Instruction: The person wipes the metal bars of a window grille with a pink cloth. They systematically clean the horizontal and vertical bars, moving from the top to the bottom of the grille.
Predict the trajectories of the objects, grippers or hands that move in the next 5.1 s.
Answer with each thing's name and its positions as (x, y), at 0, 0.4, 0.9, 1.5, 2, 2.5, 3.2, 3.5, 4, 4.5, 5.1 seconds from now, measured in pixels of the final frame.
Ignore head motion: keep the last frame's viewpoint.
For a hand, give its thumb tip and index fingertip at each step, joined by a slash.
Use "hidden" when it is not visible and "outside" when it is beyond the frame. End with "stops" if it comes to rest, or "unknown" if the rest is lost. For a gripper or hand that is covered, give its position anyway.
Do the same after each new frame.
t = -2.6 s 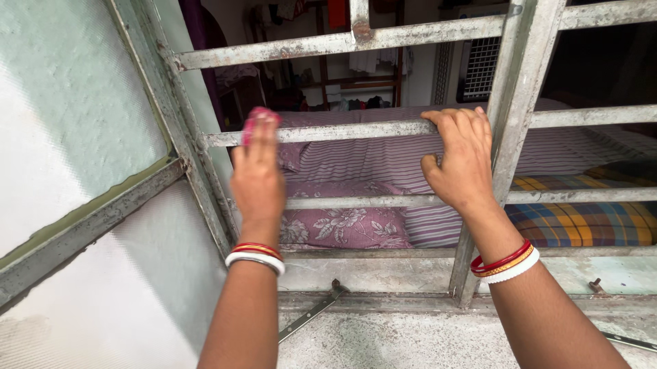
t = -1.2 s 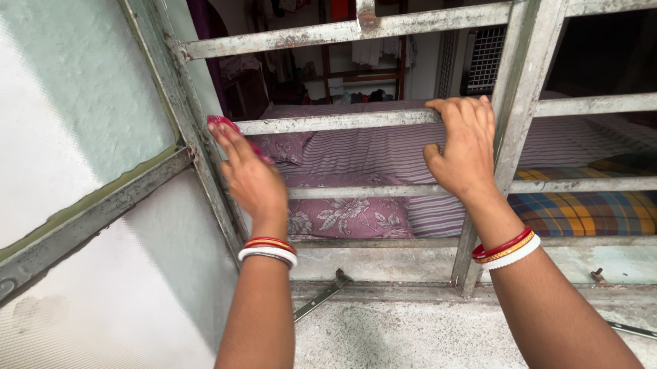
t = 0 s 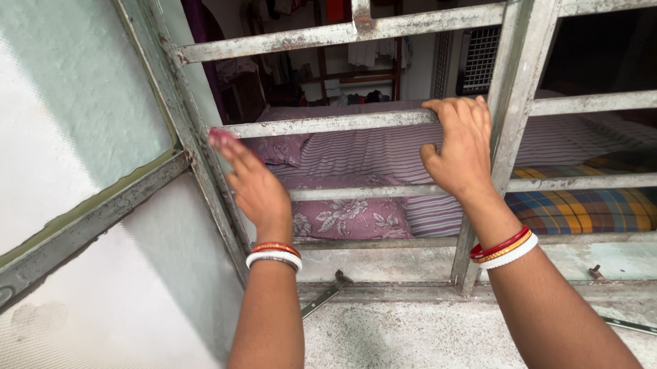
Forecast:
pink cloth: (221, 136) (223, 120) (262, 172) (225, 139) (206, 138) (213, 153) (207, 125) (231, 153) (236, 134) (263, 118) (283, 116)
left hand: (252, 180)/(223, 134) (255, 166)/(220, 123) (267, 183)/(234, 151) (247, 168)/(231, 144) (273, 220)/(266, 182) (277, 222)/(269, 193) (273, 224)/(262, 183) stops
right hand: (430, 144)/(428, 105) (429, 145)/(430, 107) (413, 151)/(410, 119) (254, 159)/(232, 138) (230, 153)/(207, 137) (237, 178)/(221, 169) (227, 154)/(217, 144) (249, 178)/(241, 169) (255, 155)/(238, 143) (276, 147)/(265, 136) (300, 152)/(285, 140)

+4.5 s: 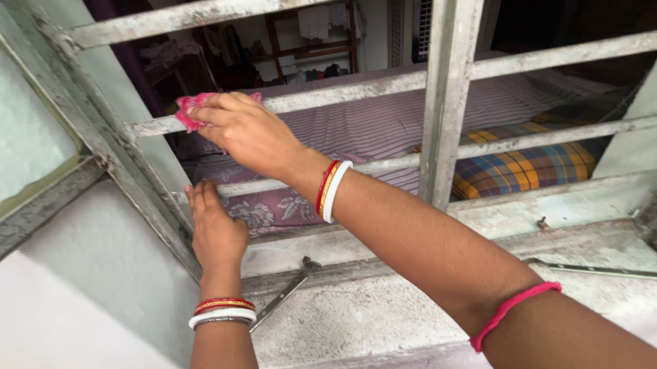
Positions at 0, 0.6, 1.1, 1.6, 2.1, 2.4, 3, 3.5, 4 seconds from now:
pink cloth: (195, 110) (217, 105) (254, 85) (287, 71) (300, 72) (302, 74) (274, 98) (274, 96) (269, 83)
right hand: (215, 141)/(202, 129) (243, 143)/(224, 131) (275, 120)/(255, 105) (309, 104)/(283, 95) (332, 106)/(302, 101) (315, 115)/(287, 96) (293, 133)/(266, 115) (282, 140)/(259, 113) (274, 134)/(249, 106)

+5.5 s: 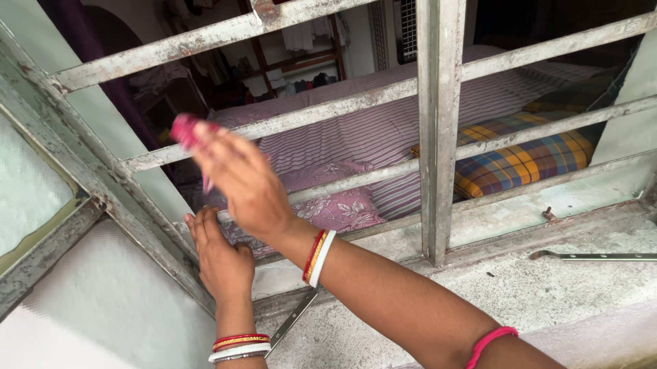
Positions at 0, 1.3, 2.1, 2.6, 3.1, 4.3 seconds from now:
pink cloth: (189, 133) (208, 188) (416, 65) (419, 103) (418, 125) (402, 143)
left hand: (233, 248)/(213, 209) (239, 235)/(205, 210) (426, 110)/(407, 67) (419, 138)/(423, 102) (418, 155)/(421, 124) (416, 177)/(416, 144)
right hand: (213, 173)/(190, 148) (240, 213)/(205, 196) (473, 130)/(478, 103) (449, 132)/(453, 138) (446, 133)/(448, 135) (453, 134)/(456, 135)

